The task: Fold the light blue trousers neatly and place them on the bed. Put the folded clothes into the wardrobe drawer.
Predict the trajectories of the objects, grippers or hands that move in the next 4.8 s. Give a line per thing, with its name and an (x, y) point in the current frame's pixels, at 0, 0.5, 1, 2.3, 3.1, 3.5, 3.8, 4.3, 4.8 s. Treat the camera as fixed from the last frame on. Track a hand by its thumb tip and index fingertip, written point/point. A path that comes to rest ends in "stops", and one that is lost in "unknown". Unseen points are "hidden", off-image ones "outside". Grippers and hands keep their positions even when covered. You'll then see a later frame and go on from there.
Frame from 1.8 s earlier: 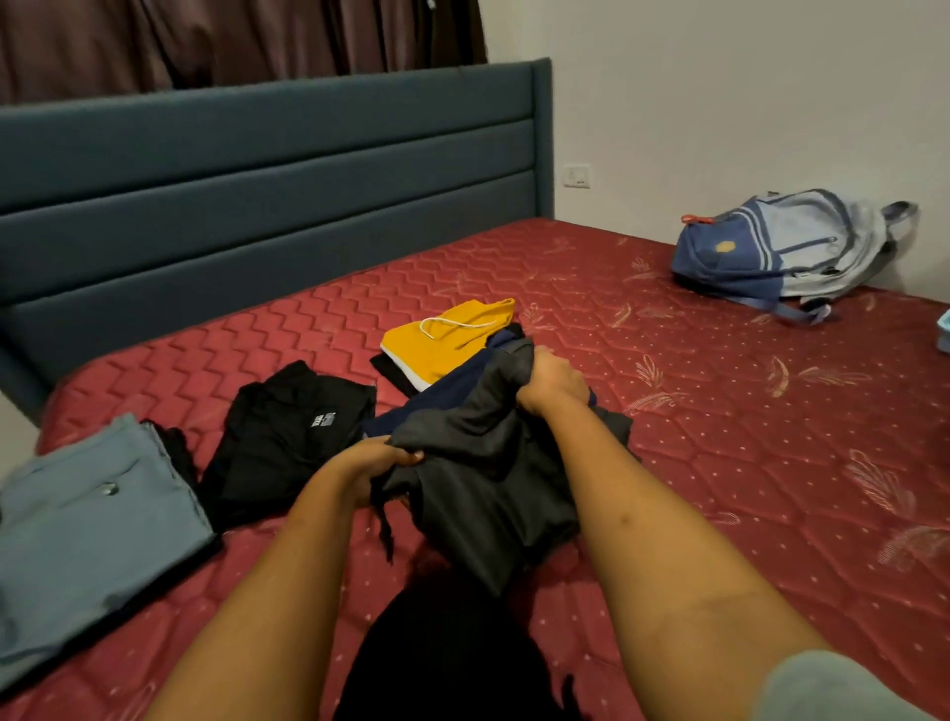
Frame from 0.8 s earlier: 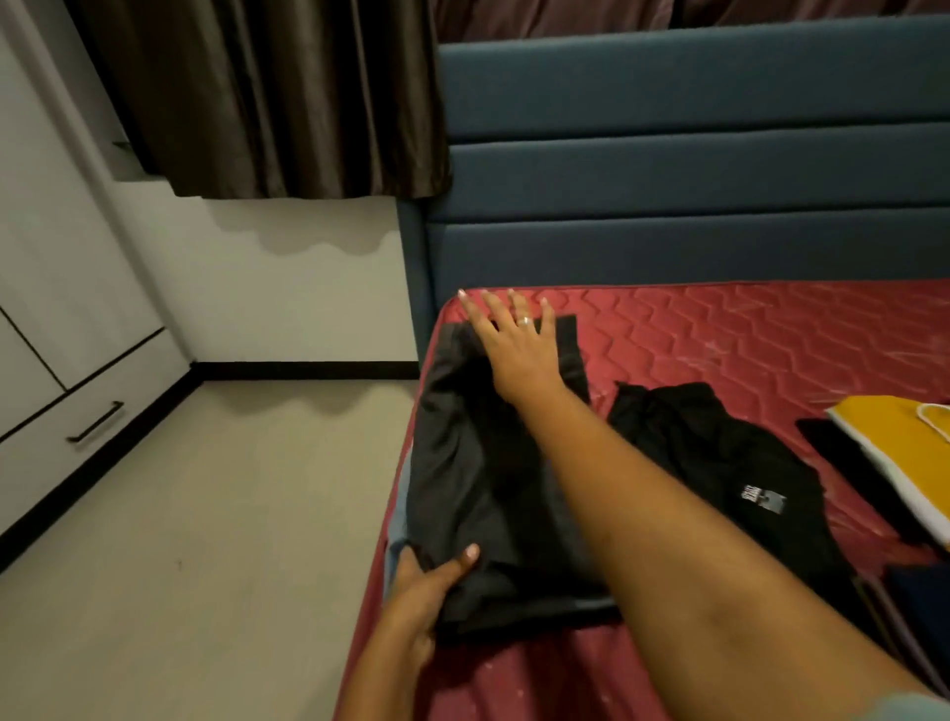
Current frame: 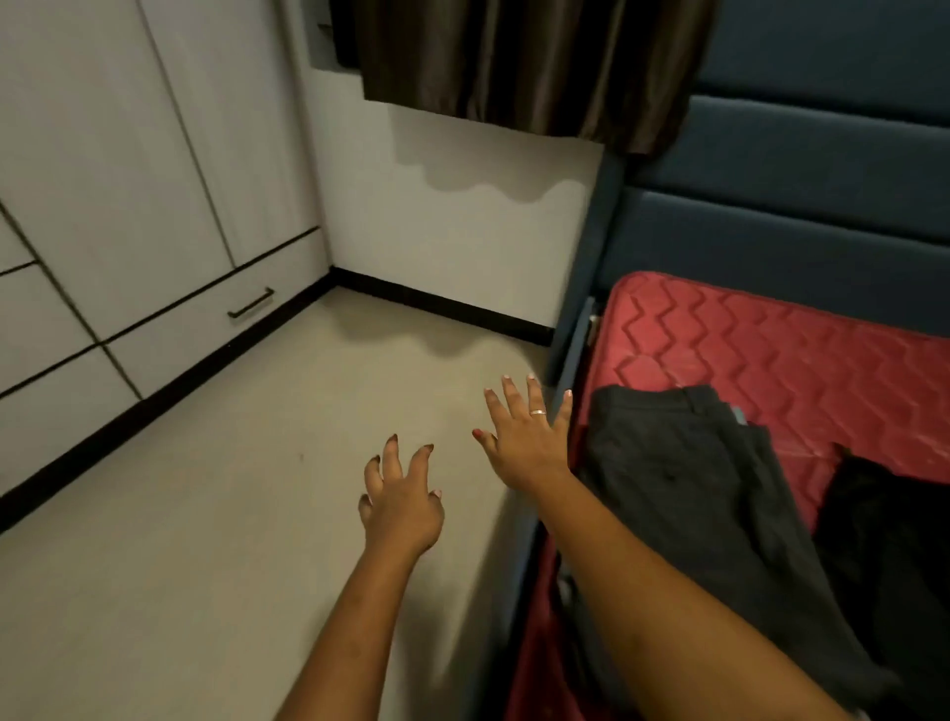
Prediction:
left hand: (418, 475)/(408, 431) outside outside outside outside outside outside outside outside
right hand: (459, 420)/(475, 377) outside outside outside outside outside outside outside outside

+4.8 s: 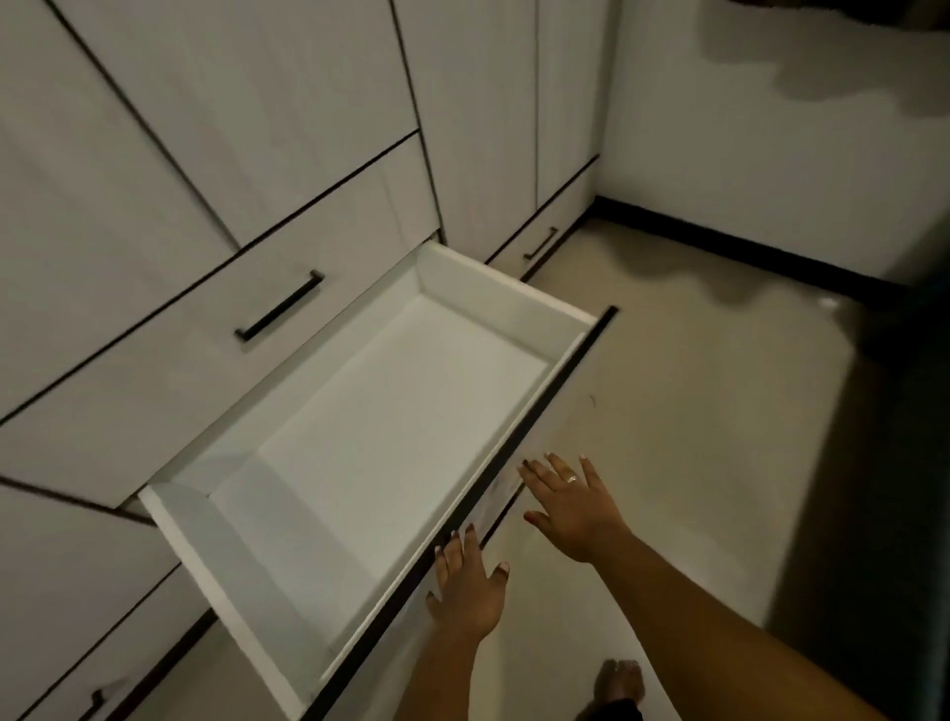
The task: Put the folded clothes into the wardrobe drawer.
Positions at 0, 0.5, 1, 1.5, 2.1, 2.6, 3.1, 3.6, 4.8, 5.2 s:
dark grey folded trousers: hidden outside outside outside outside (659, 372) (327, 430) (292, 491) (285, 488) hidden
left hand: (504, 550)/(466, 514) (939, 525)/(878, 489) outside outside outside (615, 375)/(614, 381) (323, 446)/(333, 447) (284, 517)/(259, 527) (403, 437)/(377, 402) (703, 395)/(682, 339)
right hand: (528, 502)/(526, 454) outside outside outside outside (666, 360)/(657, 350) (359, 413)/(362, 406) (332, 474)/(352, 436) (411, 405)/(383, 355) (766, 365)/(784, 283)

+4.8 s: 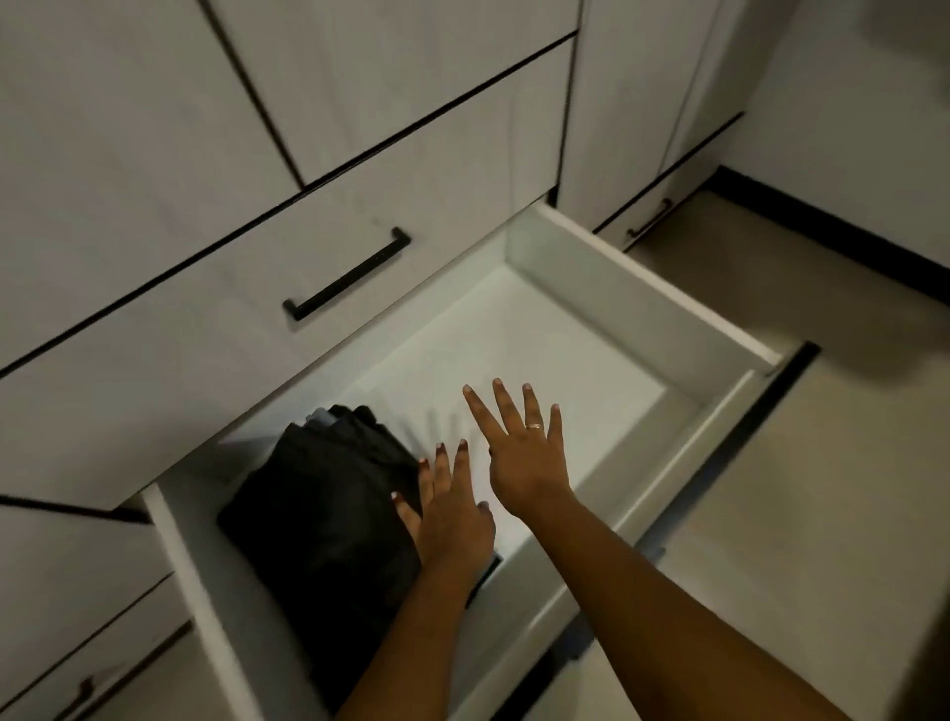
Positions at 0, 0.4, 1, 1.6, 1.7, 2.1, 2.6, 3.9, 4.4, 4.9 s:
left hand: (496, 488)/(466, 432) outside outside outside outside outside unknown
right hand: (514, 445)/(493, 377) outside unknown

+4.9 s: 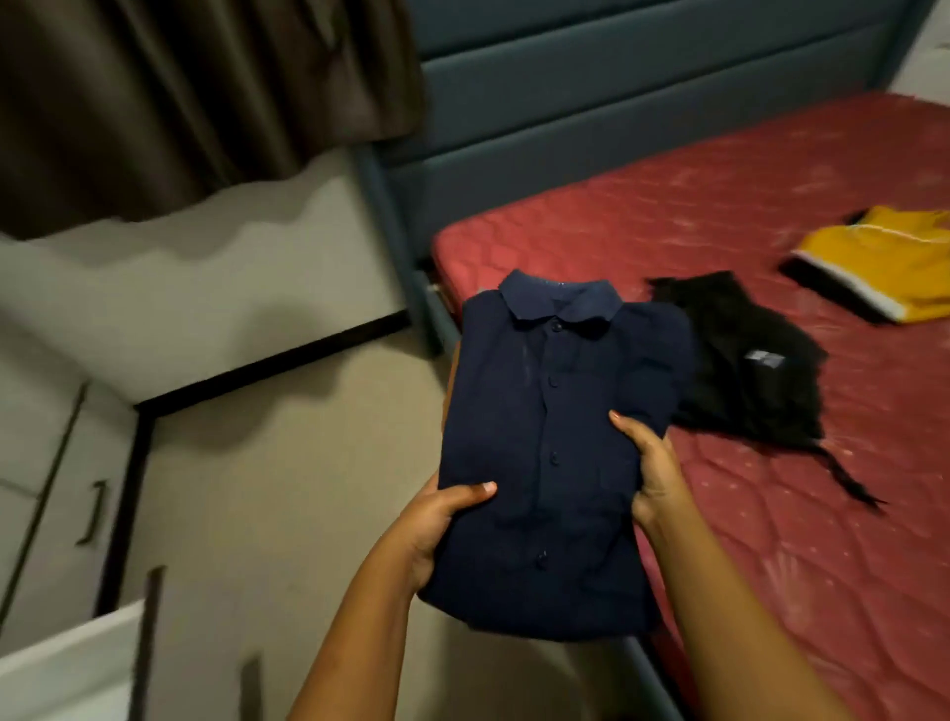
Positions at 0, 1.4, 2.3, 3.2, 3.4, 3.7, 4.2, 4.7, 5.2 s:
stack of folded shirts with navy polo on top: (552, 461) outside outside outside outside outside hidden hidden hidden
wardrobe drawer with black handle: (119, 662) (119, 662) (119, 662) outside outside outside outside outside outside
left hand: (496, 491)/(491, 462) outside outside outside outside outside outside outside outside
right hand: (602, 418)/(603, 405) outside outside outside outside outside outside outside outside

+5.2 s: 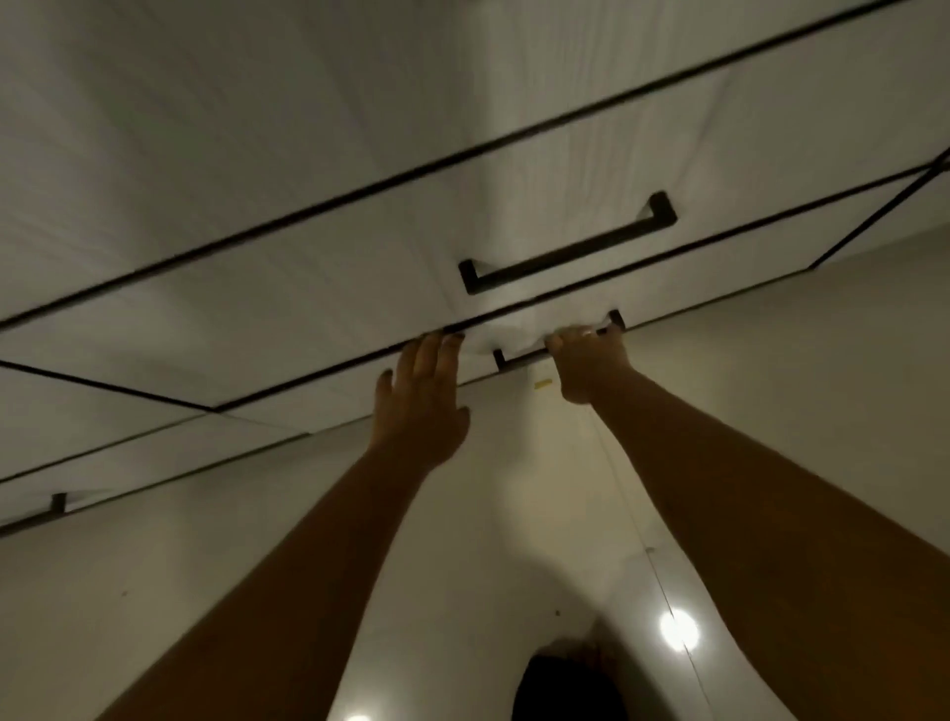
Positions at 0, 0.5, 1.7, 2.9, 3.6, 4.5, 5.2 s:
wardrobe drawer with black handle: (552, 339) (578, 372) (623, 511) (600, 466) stops
left hand: (467, 402)/(449, 324) (529, 478)/(494, 415) outside/(572, 691) outside unknown
right hand: (568, 381)/(554, 332) (602, 487)/(589, 451) outside/(716, 661) outside unknown

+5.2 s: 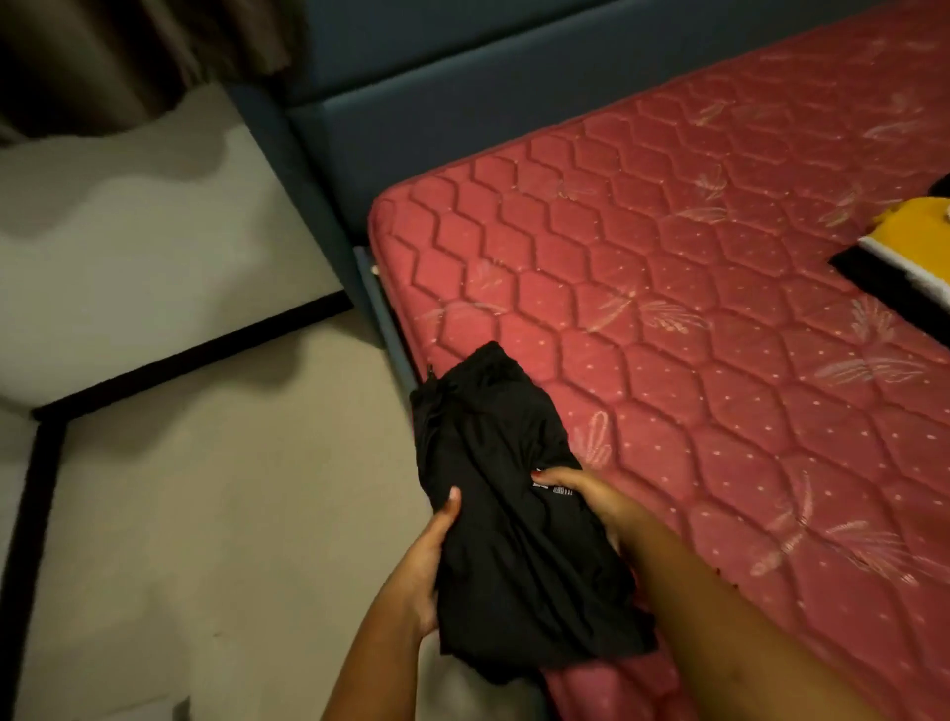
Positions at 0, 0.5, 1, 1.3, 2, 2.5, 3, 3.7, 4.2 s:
black folded shorts with white logo: (512, 513) outside outside outside outside outside outside hidden hidden
left hand: (465, 492)/(503, 515) outside outside outside outside outside outside (45, 598)/(18, 557) (515, 359)/(511, 317)
right hand: (527, 488)/(521, 486) (147, 705)/outside outside outside outside outside outside (87, 553)/(21, 510) (576, 301)/(590, 280)

